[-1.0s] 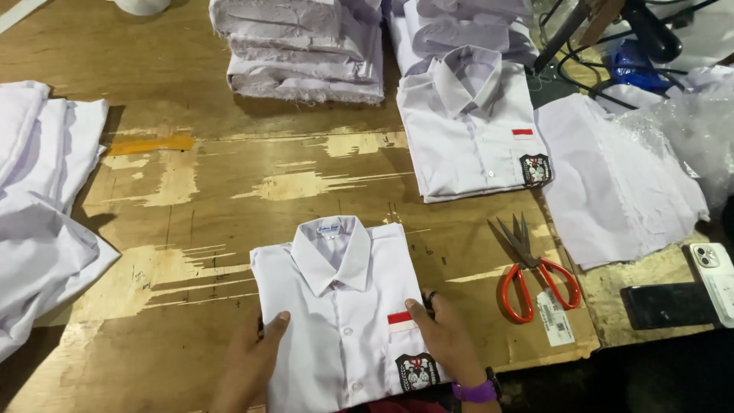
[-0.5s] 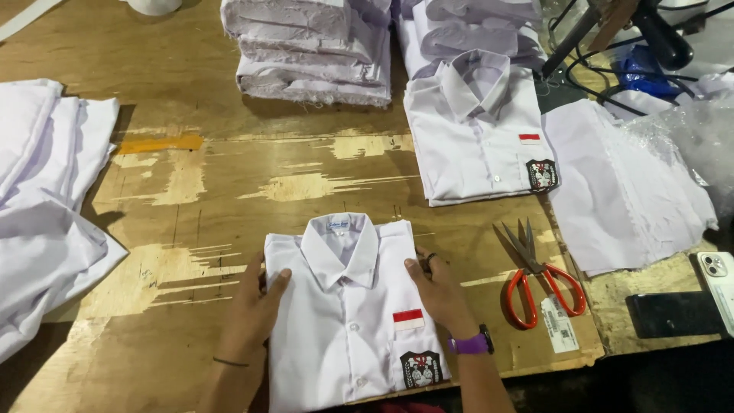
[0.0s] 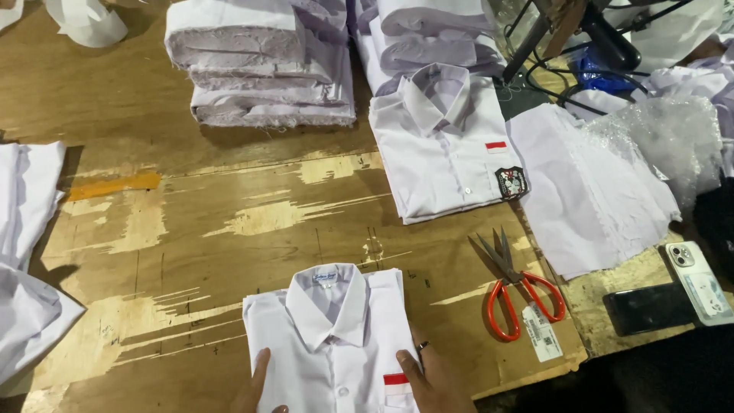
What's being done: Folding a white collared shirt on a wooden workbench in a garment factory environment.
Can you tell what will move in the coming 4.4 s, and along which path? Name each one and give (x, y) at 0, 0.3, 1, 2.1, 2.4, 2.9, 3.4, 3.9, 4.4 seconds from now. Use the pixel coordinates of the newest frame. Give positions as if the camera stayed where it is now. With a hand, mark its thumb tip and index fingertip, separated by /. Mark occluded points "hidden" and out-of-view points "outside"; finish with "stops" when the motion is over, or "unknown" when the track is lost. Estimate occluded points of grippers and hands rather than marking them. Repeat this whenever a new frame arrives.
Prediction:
folded white collared shirt: (336, 358) (319, 354) (378, 262) (442, 150) stops
left hand: (286, 405)/(262, 349) outside/(236, 359) (311, 282)/(294, 225) (442, 129)/(445, 84) (431, 127)/(436, 85) (431, 103)/(426, 61) (425, 105)/(420, 79) (446, 139)/(432, 96) (447, 152)/(427, 114)
right hand: (402, 347)/(408, 314) (394, 339)/(400, 305) (451, 236)/(441, 239) (442, 101)/(448, 68) (439, 107)/(433, 80) (435, 86)/(440, 54) (423, 96)/(428, 74) (440, 109)/(446, 79) (437, 106)/(445, 80)

